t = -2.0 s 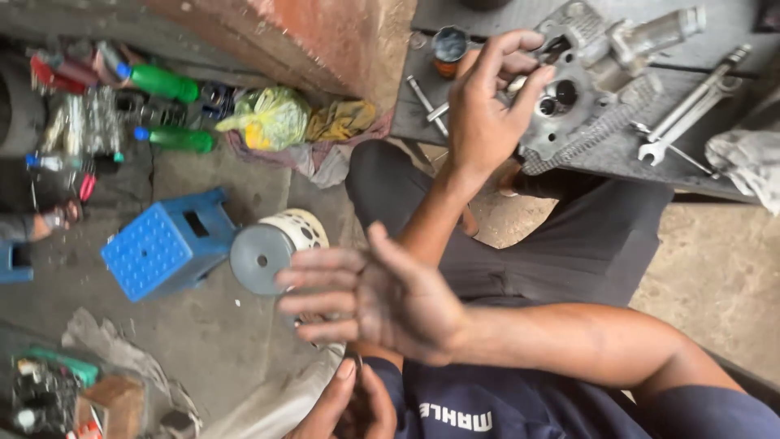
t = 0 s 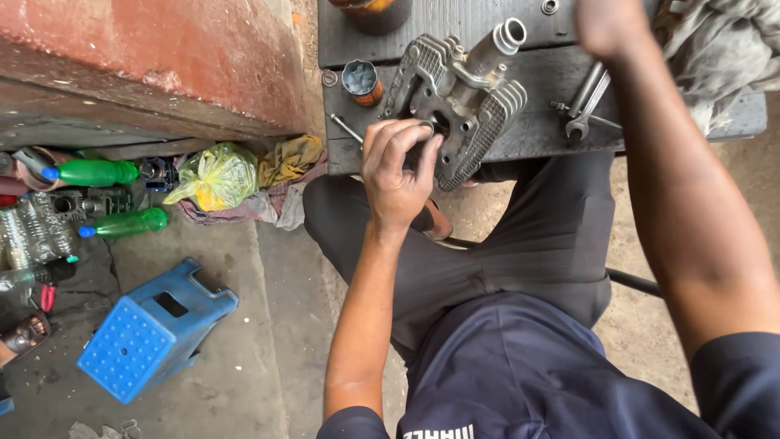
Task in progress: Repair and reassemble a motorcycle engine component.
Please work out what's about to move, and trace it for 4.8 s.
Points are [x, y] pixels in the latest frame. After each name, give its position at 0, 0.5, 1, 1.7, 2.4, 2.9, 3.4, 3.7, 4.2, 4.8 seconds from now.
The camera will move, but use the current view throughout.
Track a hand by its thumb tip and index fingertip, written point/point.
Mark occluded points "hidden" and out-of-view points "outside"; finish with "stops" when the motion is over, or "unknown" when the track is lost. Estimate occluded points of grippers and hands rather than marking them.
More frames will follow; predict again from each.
finned metal cylinder head: [461, 107] [454, 99] [457, 96] [482, 80] [477, 79] stops
grey cloth rag: [724, 55] [724, 55] [724, 55] [724, 55] [724, 55] [699, 61] [724, 109] [706, 139] [659, 167] [658, 178]
small engine valve: [430, 126] [434, 125] [439, 123] [477, 97] hidden hidden hidden hidden hidden hidden
left hand: [442, 139]/[426, 130] [477, 180]/[431, 125] [483, 184]/[437, 124] [504, 167]/[417, 87] [460, 85]/[401, 36] [531, 178]/[524, 154] [698, 158]/[725, 143] [724, 232]/[713, 174] [640, 201]/[640, 171] [650, 212]/[665, 173]

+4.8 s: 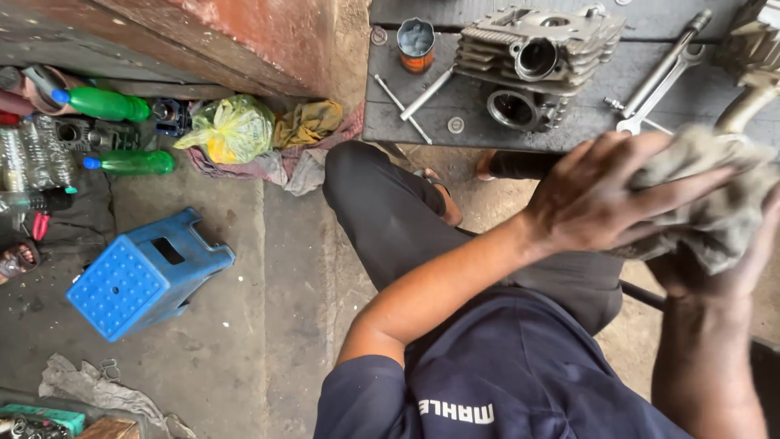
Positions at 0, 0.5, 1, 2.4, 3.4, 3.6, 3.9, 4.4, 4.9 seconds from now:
finned metal cylinder head: [536, 65] [536, 65] [536, 65] [536, 65] [536, 65] [520, 69] [517, 70] [520, 70] [523, 66]
grey cloth rag: [704, 195] [711, 187] [767, 44] [716, 69] stops
short T-handle socket wrench: [424, 96] [424, 96] [424, 96] [434, 146] [490, 160] stops
silver open-end spanner: [659, 90] [659, 90] [659, 90] [687, 60] hidden hidden hidden hidden [577, 107]
left hand: [681, 229]/[707, 192] [667, 217]/[684, 164] [510, 183]/[518, 172] [435, 167]/[430, 145] [488, 184]/[488, 151] [493, 181]/[491, 149] [493, 182]/[493, 150] [497, 174]/[491, 142] [476, 167]/[505, 150]
right hand: outside/[704, 176] [682, 204]/[702, 169] outside [713, 103]/[703, 110] [548, 48]/outside [532, 64]/[551, 10] [531, 75]/[533, 5] [532, 75]/[534, 9] [668, 14]/[641, 54]

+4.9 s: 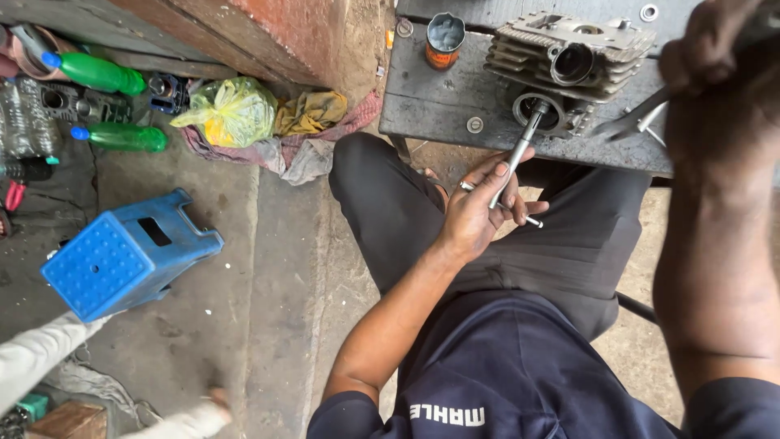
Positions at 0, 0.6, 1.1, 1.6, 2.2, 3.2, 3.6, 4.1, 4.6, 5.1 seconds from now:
finned metal cylinder head: [567, 67] [567, 67] [567, 67] [567, 67] [567, 67] [567, 67] [567, 67] [552, 64] [554, 66] [544, 65]
short T-handle socket wrench: [516, 159] [510, 168] [513, 211] [515, 209] [515, 218] [518, 154] [521, 152] [506, 150] stops
silver open-end spanner: [636, 116] [535, 151] hidden hidden hidden hidden [670, 24] stops
left hand: [501, 168]/[531, 154] [497, 167]/[531, 157] [532, 200]/[522, 190] [520, 202]/[514, 187] [505, 200]/[501, 198] [503, 170]/[534, 159] [523, 181]/[514, 148] [488, 170]/[510, 161] [493, 164]/[512, 161] [506, 169]/[493, 146]
right hand: [735, 30]/[694, 69] [549, 135]/[532, 127] [474, 172]/[465, 154] [434, 163]/[458, 146] [435, 154]/[430, 138] [699, 53]/[675, 56] [647, 83]/[679, 42] [522, 102]/outside [530, 97]/outside [524, 106]/outside

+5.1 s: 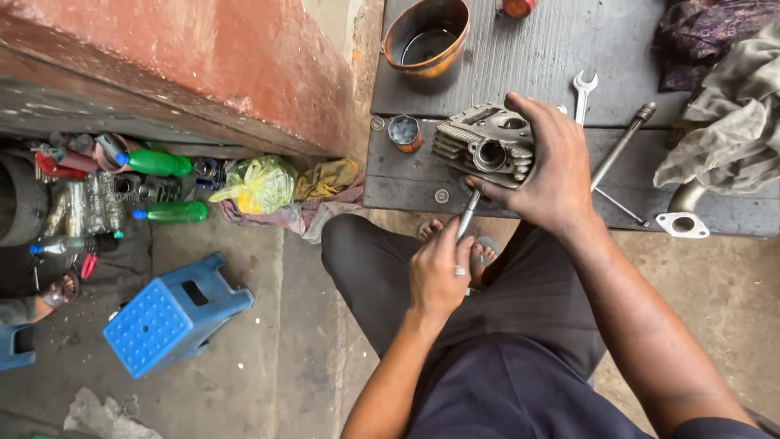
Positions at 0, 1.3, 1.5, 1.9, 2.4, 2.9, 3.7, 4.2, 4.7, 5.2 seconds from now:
short T-handle socket wrench: [466, 222] [462, 240] [469, 231] [474, 238] [475, 223] [466, 235] [465, 221] [472, 221] [468, 228] [464, 226]
left hand: [470, 237]/[460, 215] [481, 273]/[452, 223] [500, 305]/[478, 255] [435, 252]/[431, 222] [451, 267]/[455, 265] [503, 313]/[501, 293] [439, 260]/[442, 258] [496, 302]/[499, 269] [440, 266]/[435, 241] [474, 297]/[481, 286]

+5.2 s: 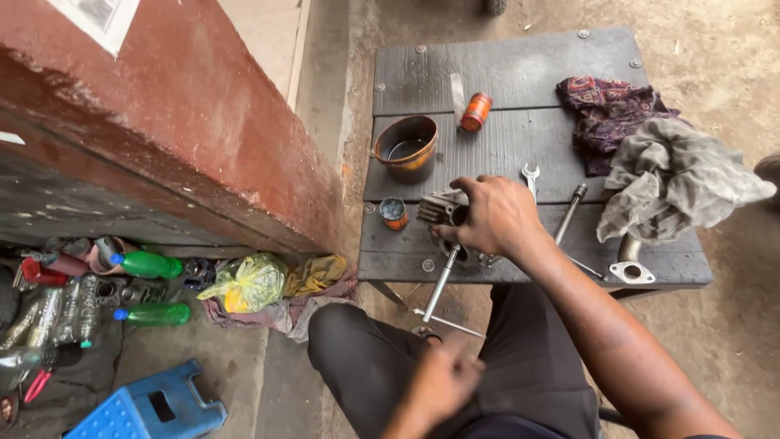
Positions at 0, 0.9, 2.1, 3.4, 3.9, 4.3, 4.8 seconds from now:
left hand: [456, 352]/[461, 341] [420, 323]/[420, 315] [468, 353]/[463, 316] [468, 359]/[467, 330] [419, 318]/[414, 295] [428, 328]/[429, 304] [472, 362]/[471, 324]

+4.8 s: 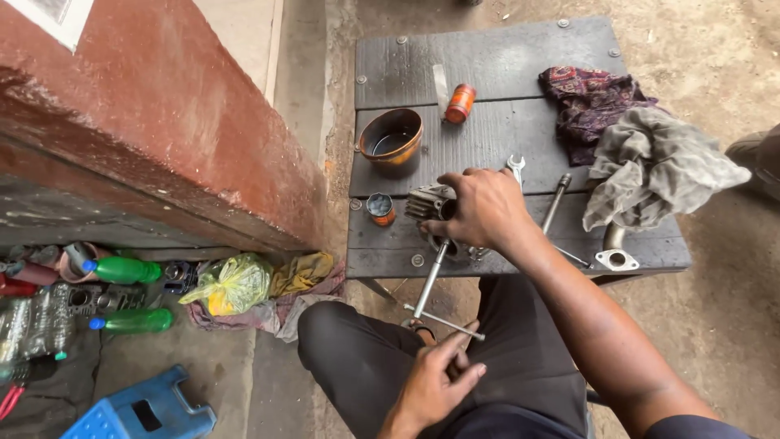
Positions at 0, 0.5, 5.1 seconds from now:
left hand: [464, 359]/[463, 321] [410, 323]/[405, 292] unknown

